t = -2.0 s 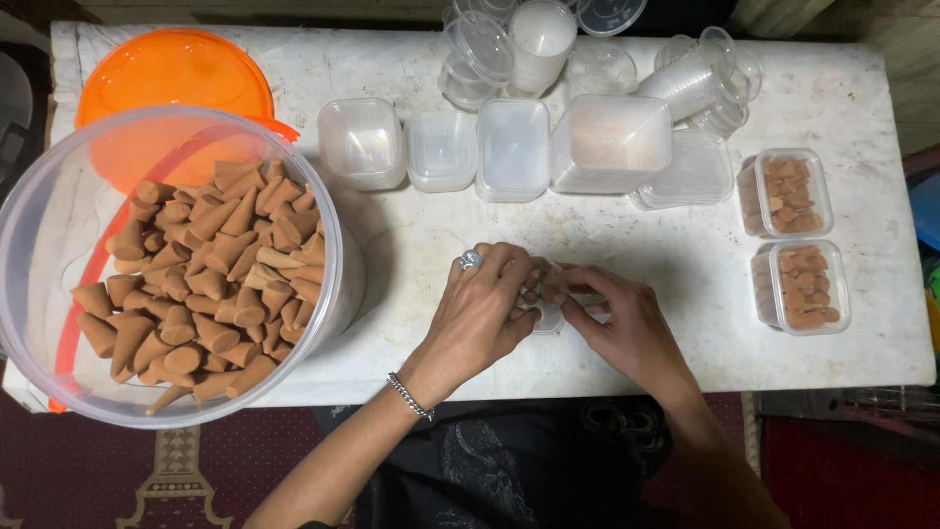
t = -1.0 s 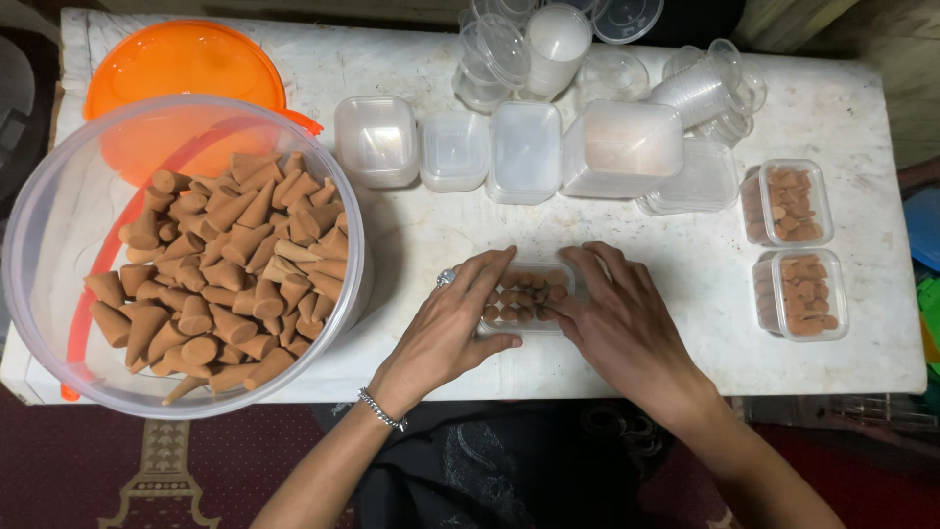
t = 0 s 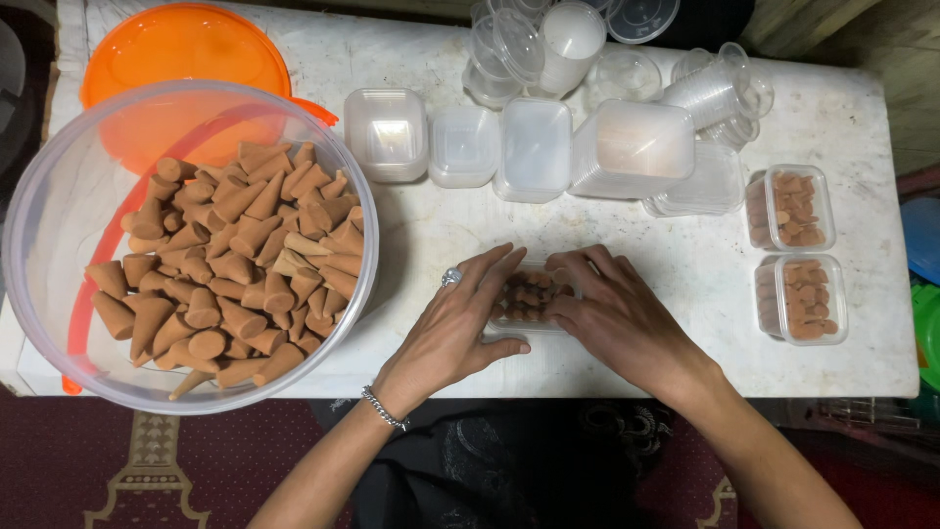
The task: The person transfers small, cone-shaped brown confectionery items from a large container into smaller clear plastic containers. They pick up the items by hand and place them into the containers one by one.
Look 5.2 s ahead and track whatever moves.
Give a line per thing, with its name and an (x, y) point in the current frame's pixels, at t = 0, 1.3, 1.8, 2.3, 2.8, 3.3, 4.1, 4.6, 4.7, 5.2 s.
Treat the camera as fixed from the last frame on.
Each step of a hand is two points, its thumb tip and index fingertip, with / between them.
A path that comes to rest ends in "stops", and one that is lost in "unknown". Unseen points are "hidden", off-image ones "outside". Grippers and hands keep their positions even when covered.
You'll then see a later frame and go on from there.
small brown cone: hidden hidden hidden hidden (149, 196) (41, 213) (22, 260) (104, 302) (149, 326) hidden
small brown cone: hidden hidden hidden hidden hidden hidden hidden (265, 186) (317, 193) (587, 266)
left hand: (529, 352)/(521, 254) (102, 370)/(43, 309) (106, 200)/(107, 178) (112, 207)/(109, 187) (159, 223)/(140, 171) (51, 232)/outside (17, 274)/outside (92, 307)/(63, 285) (148, 338)/(113, 310) (546, 347)/(537, 340)
right hand: (564, 317)/(561, 316) (298, 243)/(286, 225) (274, 168)/(260, 172) (275, 175)/(236, 173) (194, 176)/(191, 168) (267, 186)/(284, 155) (260, 188)/(268, 153) (260, 194)/(248, 186) (304, 201)/(301, 192) (598, 272)/(581, 260)

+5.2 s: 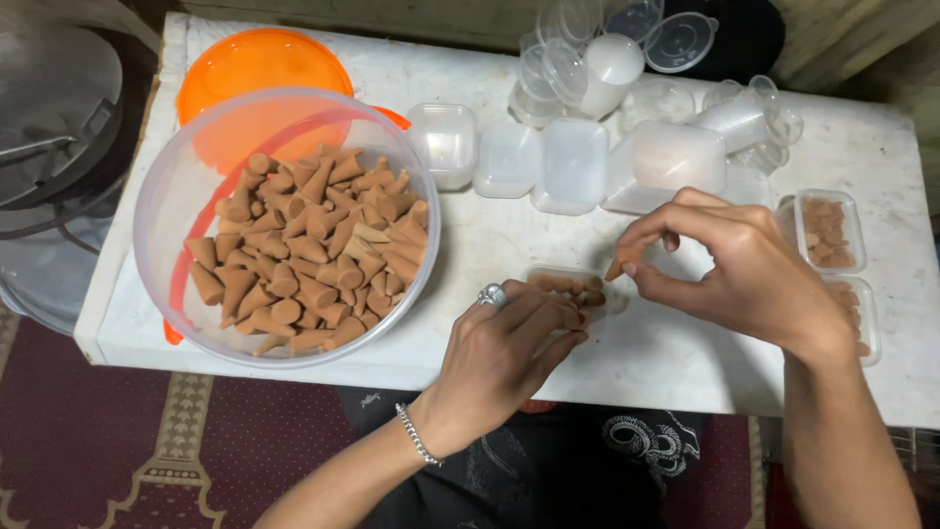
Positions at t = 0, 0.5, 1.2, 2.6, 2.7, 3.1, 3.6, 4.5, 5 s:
small brown cone: (623, 262) (617, 302) hidden hidden hidden hidden hidden hidden hidden
left hand: (583, 333)/(575, 326) (615, 326)/(605, 327) (614, 334)/(598, 329) (597, 299)/(591, 299) (592, 292)/(587, 296) (591, 294)/(586, 296) (596, 295)/(590, 291) (598, 299)/(593, 296) (599, 317)/(601, 296)
right hand: (633, 268)/(618, 255) (620, 316)/(618, 301) (613, 317)/(609, 312) (605, 316)/(600, 315) (607, 314)/(596, 314) (613, 318)/(604, 319) (618, 315)/(609, 315) (619, 307)/(615, 309) (609, 305)/(616, 299)

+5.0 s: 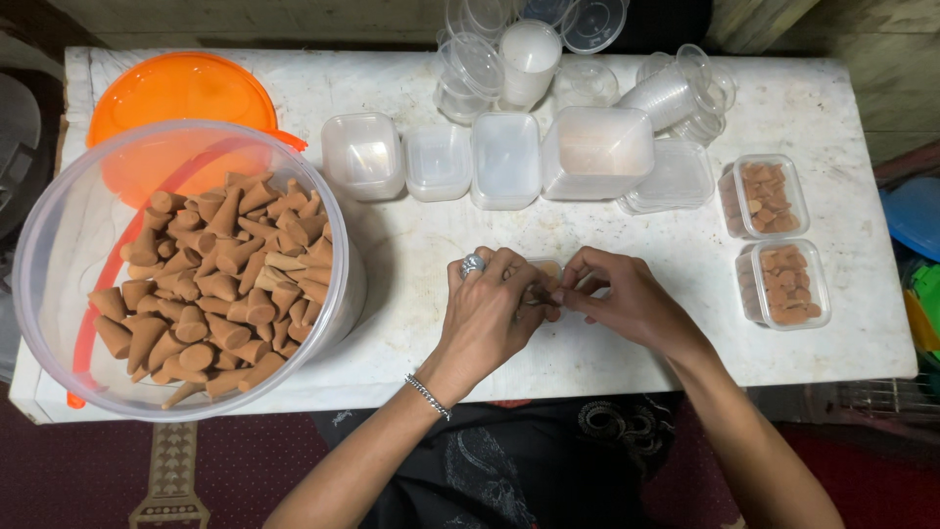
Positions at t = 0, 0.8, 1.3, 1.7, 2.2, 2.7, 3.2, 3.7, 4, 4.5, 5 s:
small brown cone: hidden hidden hidden hidden hidden hidden hidden (260, 207) (367, 216) (494, 253) hidden
small brown cone: hidden hidden hidden hidden hidden hidden hidden hidden hidden (231, 192) (349, 264)
left hand: (543, 311)/(543, 290) (509, 336)/(495, 256) (505, 346)/(500, 285) (479, 426)/(468, 364) (219, 466)/(201, 428) (158, 235)/(105, 221) (195, 208)/(166, 228) (232, 208)/(203, 210) (240, 212)/(201, 237) (211, 218)/(188, 207) (351, 286)/(318, 253)
right hand: (554, 298)/(562, 290) (553, 311)/(553, 257) (553, 304)/(545, 293) (539, 305)/(523, 287) (357, 258)/(330, 236) (261, 180)/(241, 186) (279, 182)/(252, 182) (270, 216)/(265, 201) (375, 229)/(367, 211) (510, 271)/(507, 244) (511, 294)/(507, 286)

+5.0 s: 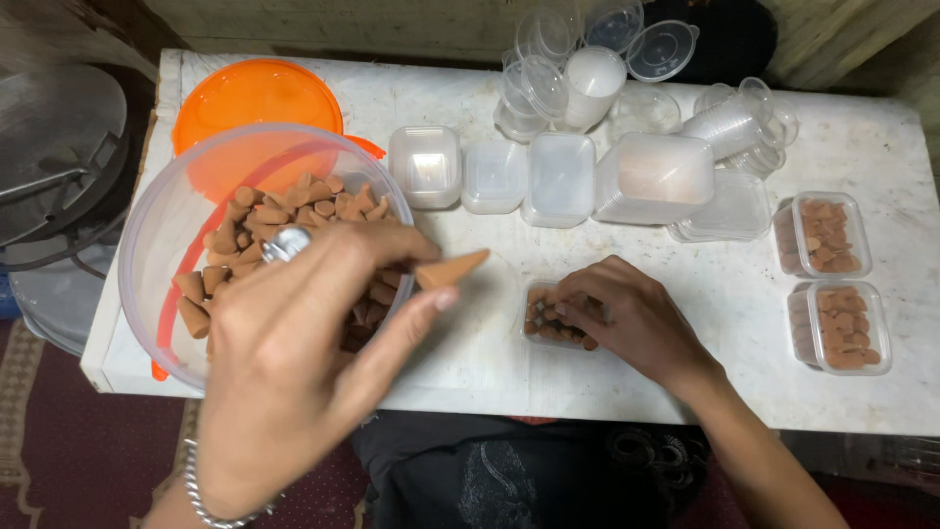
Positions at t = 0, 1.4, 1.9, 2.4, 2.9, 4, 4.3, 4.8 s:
left hand: (449, 291)/(420, 258) (550, 311)/(545, 313) (551, 316)/(548, 312) (536, 319)/(538, 306) (530, 308)/(530, 275) (526, 304)/(534, 271) (522, 302)/(523, 260) (476, 407)/(480, 399)
right hand: (561, 312)/(558, 303) (587, 306)/(568, 299) (582, 313)/(554, 302) (575, 312)/(546, 302) (572, 314)/(562, 299) (541, 313)/(559, 315) (543, 311)/(567, 312) (574, 285)/(576, 278)

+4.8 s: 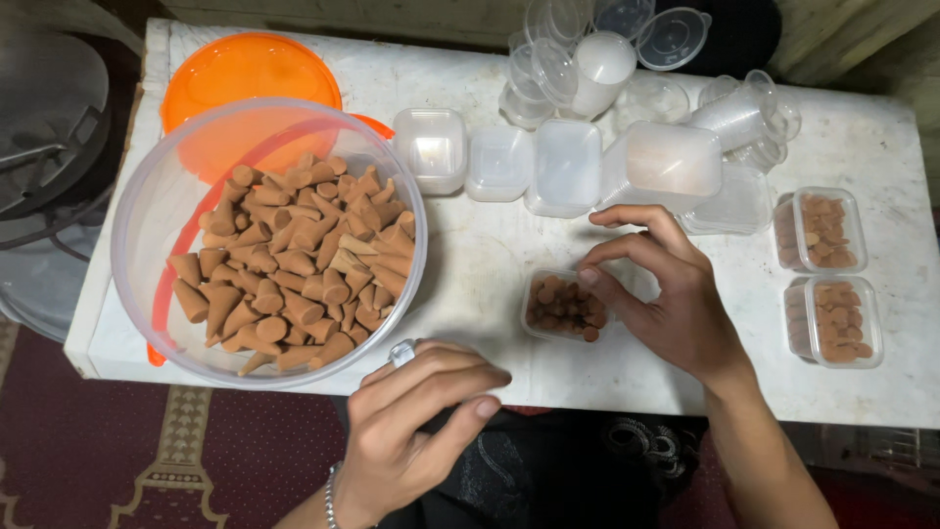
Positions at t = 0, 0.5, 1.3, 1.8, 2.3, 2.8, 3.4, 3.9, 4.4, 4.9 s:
small brown cone: hidden hidden hidden hidden (207, 192) (212, 190) (186, 203) (390, 306) (558, 313) (553, 310)
small brown cone: hidden hidden hidden hidden hidden (326, 202) (309, 203) (516, 235) (595, 298) (597, 294)
left hand: (496, 393)/(498, 386) (191, 414)/(190, 395) (318, 233)/(269, 250) (256, 237)/(239, 240) (193, 216)/(200, 190) (191, 222)/(199, 190) (177, 213)/(179, 195) (372, 315)/(386, 289) (555, 321)/(555, 310) (557, 318)/(556, 308)
right hand: (587, 272)/(588, 266) (446, 255)/(444, 243) (307, 189)/(300, 176) (366, 221)/(367, 224) (376, 214)/(375, 225) (340, 215)/(346, 206) (293, 177)/(301, 176) (521, 239)/(524, 218) (607, 302)/(605, 294) (595, 304)/(598, 294)

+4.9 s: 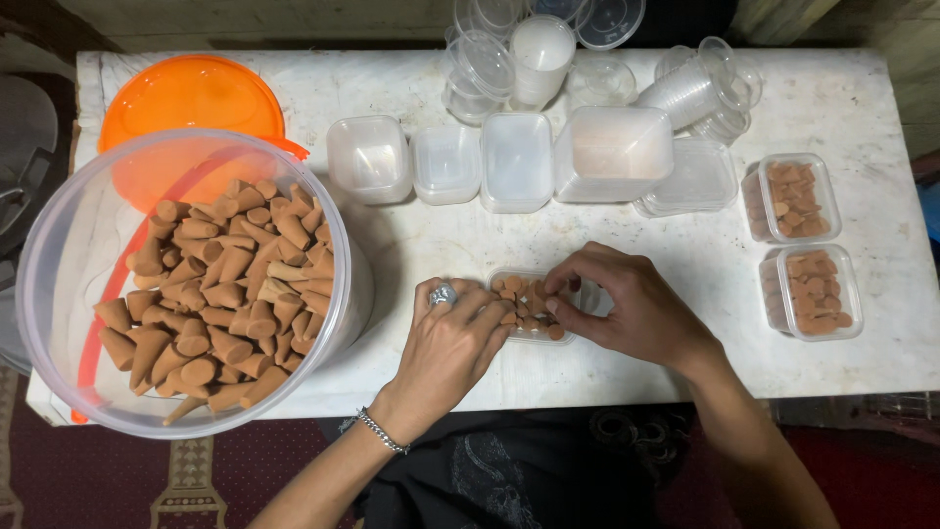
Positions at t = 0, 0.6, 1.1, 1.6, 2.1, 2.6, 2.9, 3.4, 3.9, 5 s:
small brown cone: hidden hidden hidden hidden hidden hidden hidden (543, 315) (520, 316) hidden
left hand: (512, 324)/(511, 314) (498, 311)/(492, 297) (517, 320)/(516, 265) (513, 318)/(517, 264) (509, 315)/(511, 264) (508, 317)/(507, 265) (506, 314)/(504, 262) (536, 344)/(523, 308) (505, 322)/(509, 311) (508, 316)/(509, 262)
right hand: (545, 308)/(549, 297) (557, 301)/(553, 290) (551, 300)/(554, 294) (535, 305)/(537, 295) (535, 306)/(532, 295) (533, 301)/(533, 295) (534, 297)/(535, 293) (561, 300)/(550, 308) (542, 349)/(551, 296) (523, 305)/(525, 297)

